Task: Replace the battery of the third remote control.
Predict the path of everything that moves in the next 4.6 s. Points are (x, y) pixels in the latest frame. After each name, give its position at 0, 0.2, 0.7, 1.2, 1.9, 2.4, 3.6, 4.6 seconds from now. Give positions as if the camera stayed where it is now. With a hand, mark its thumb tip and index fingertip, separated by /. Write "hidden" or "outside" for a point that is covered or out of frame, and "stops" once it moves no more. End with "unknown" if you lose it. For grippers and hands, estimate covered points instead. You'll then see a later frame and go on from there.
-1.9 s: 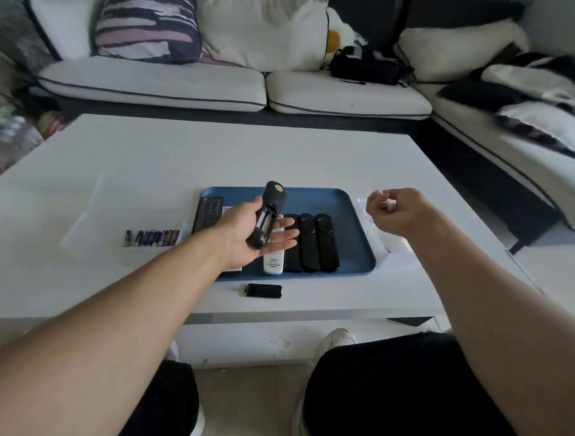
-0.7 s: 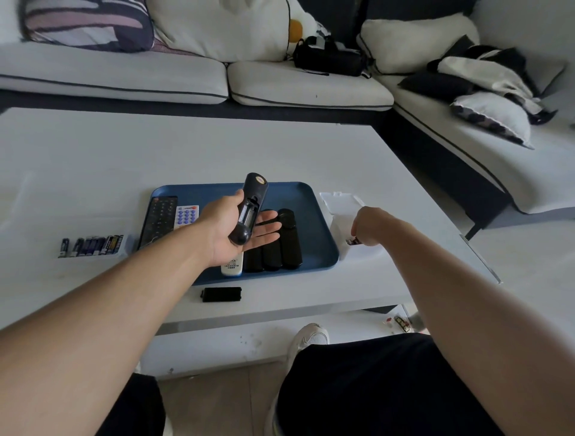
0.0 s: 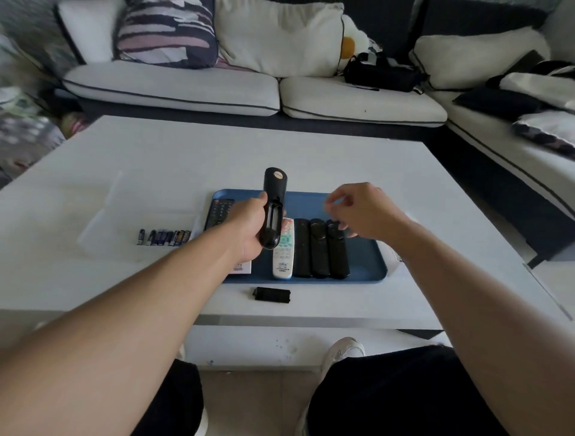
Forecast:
black-backed remote control: (273, 208) (256, 212) (254, 234) (254, 253) (246, 267) (246, 267) (246, 267) (251, 228)
pair of small batteries: (146, 237) (146, 237) (146, 237) (146, 237) (146, 237) (145, 235) (245, 207) hidden
left hand: (265, 194)/(280, 207) (250, 200)/(261, 211) (248, 231)/(259, 233) (232, 227)/(240, 227) (90, 238)/(84, 237) (89, 225)/(95, 217) (123, 202)/(123, 182) (233, 192)/(236, 213)
right hand: (330, 206)/(327, 209) (264, 254)/(272, 230) (249, 261)/(261, 241) (254, 291)/(264, 267) (198, 217)/(188, 222) (152, 222)/(137, 226) (237, 198)/(233, 197) (248, 262)/(259, 243)

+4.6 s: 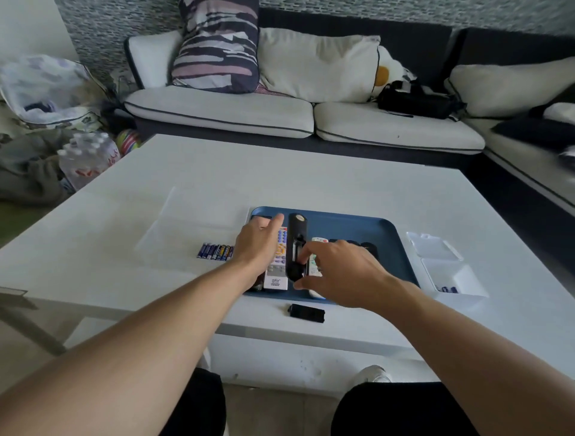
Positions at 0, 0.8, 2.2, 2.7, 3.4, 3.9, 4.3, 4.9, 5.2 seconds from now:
black-backed remote control: (296, 246) (292, 235) (311, 239) (301, 235) (300, 215) (303, 220) (311, 226) (309, 226) (295, 231)
pair of small batteries: hidden (329, 254) (313, 249) (301, 247) (317, 232) (312, 240) (316, 243) (313, 242) (300, 247)
left hand: (278, 211)/(278, 231) (294, 225)/(302, 233) (313, 238)/(324, 247) (301, 231)/(312, 237) (311, 225)/(312, 220) (311, 229)/(311, 224) (317, 231)/(322, 224) (311, 226)/(318, 226) (304, 239)/(303, 233)
right hand: (291, 279)/(301, 261) (320, 244)/(314, 241) (308, 251)/(319, 232) (334, 228)/(328, 224) (319, 243)/(326, 234) (318, 248)/(322, 240) (313, 252)/(330, 243) (312, 251)/(324, 248) (312, 258)/(324, 256)

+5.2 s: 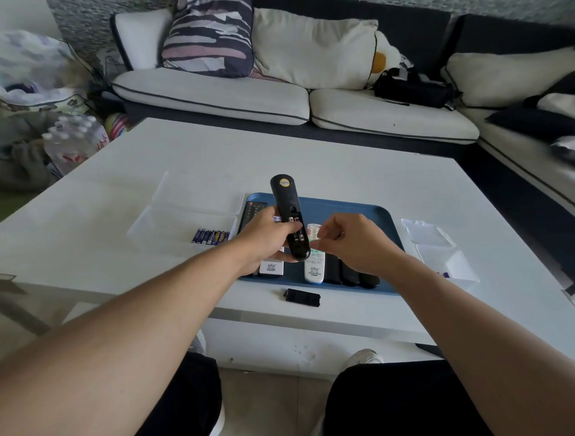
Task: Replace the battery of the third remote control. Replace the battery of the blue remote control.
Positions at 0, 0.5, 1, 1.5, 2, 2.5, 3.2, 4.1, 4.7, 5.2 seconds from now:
black-backed remote control: (291, 216) (280, 217) (273, 212) (303, 223) (312, 222) (309, 221) (296, 203) (306, 236) (294, 245) (299, 234)
black battery cover: (303, 298) (299, 296) (301, 260) (317, 225) (309, 236) (306, 237) hidden hidden hidden hidden
pair of small batteries: (296, 232) (285, 231) (279, 226) (299, 234) hidden hidden hidden hidden hidden hidden
left hand: (300, 224)/(299, 218) (288, 222)/(287, 216) (281, 206)/(282, 212) (296, 214)/(310, 223) (310, 211)/(321, 232) (310, 219)/(318, 221) (301, 193)/(297, 213) (266, 249)/(272, 232) (267, 261)/(270, 239) (274, 259)/(273, 233)
right hand: (308, 243)/(320, 241) (302, 301)/(309, 284) (300, 263)/(303, 266) (310, 222)/(318, 203) (304, 237)/(311, 213) (301, 237)/(317, 222) (289, 244)/(306, 235) (294, 238)/(295, 226) (289, 272)/(288, 250) (303, 240)/(298, 240)

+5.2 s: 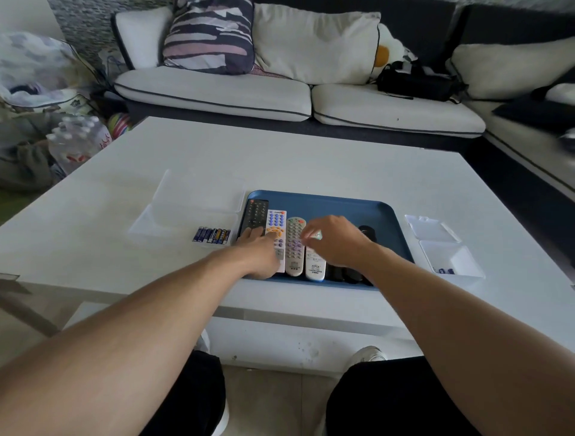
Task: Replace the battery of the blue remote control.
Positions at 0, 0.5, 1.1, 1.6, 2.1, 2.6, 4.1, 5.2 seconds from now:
blue remote with white face: (315, 258) (316, 251) (327, 233) (298, 203) (277, 202) (265, 208) (292, 195) (287, 192)
blue battery cover: hidden hidden hidden (301, 222) (278, 219) (297, 247) (342, 294) (342, 294)
pair of small batteries: hidden hidden hidden hidden hidden (265, 229) (296, 214) (287, 212)
left hand: (275, 256)/(275, 231) (320, 272)/(308, 230) (340, 267)/(312, 240) (300, 214)/(315, 210) (267, 193)/(294, 202) (257, 195)/(280, 218) (283, 180)/(313, 199) (274, 183)/(304, 193)
right hand: (304, 237)/(299, 238) (317, 224)/(319, 217) (327, 198)/(334, 203) (303, 192)/(300, 193) (282, 199)/(279, 199) (301, 247)/(306, 242) (303, 215)/(290, 199) (285, 222)/(283, 219)

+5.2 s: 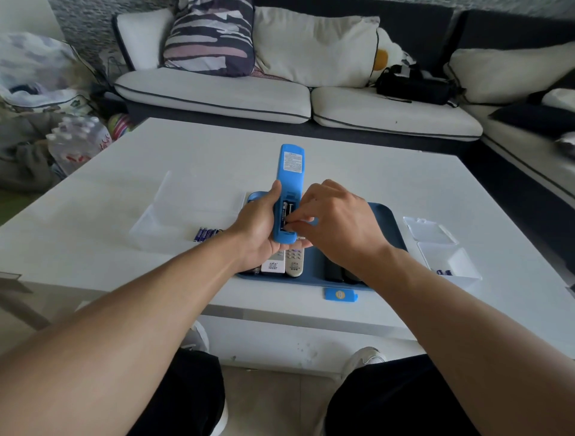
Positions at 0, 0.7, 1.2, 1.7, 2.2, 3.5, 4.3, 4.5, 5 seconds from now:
blue remote with white face: (288, 193) (288, 179) (283, 174) (284, 171) (274, 192) (288, 202) (283, 176) (284, 174) (278, 182)
pair of small batteries: (287, 213) (302, 209) (295, 202) (288, 196) (274, 214) (291, 222) hidden hidden hidden
left hand: (276, 185)/(304, 195) (275, 168)/(310, 177) (274, 164)/(297, 161) (273, 158)/(298, 169) (261, 168)/(293, 194) (274, 181)/(306, 198) (265, 158)/(301, 171) (271, 158)/(306, 165) (267, 158)/(295, 172)
right hand: (286, 223)/(284, 220) (297, 194)/(297, 197) (292, 193)/(292, 199) (291, 200)/(289, 202) (272, 223)/(273, 217) (298, 209)/(292, 207) (286, 200)/(288, 208) (286, 198)/(284, 205) (282, 205)/(280, 205)

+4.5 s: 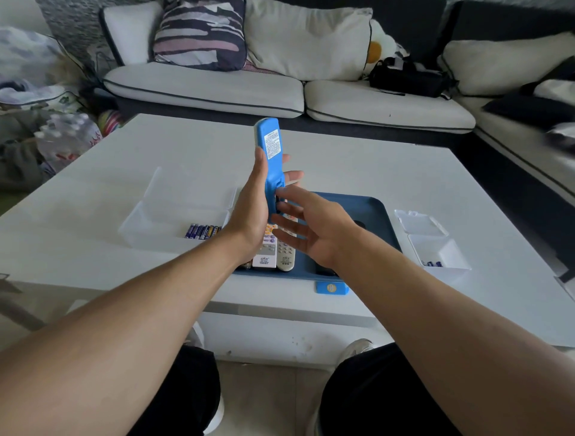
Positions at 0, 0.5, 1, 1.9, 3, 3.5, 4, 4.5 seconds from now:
blue remote with white face: (271, 168) (267, 176) (264, 201) (266, 209) (276, 217) (315, 208) (321, 210) (313, 212)
pair of small batteries: hidden hidden (266, 223) hidden (362, 203) (437, 246) hidden hidden
left hand: (257, 152)/(293, 159) (254, 152)/(283, 166) (255, 166)/(285, 198) (262, 192)/(274, 200) (274, 195)/(295, 218) (311, 187)/(331, 210) (320, 190)/(337, 212) (305, 194)/(319, 203)
right hand: (273, 193)/(272, 200) (269, 199)/(268, 199) (290, 193)/(285, 195) (260, 232)/(253, 228) (358, 218)/(345, 208) (442, 254)/(431, 249) (435, 258)/(429, 256) (346, 230)/(347, 222)

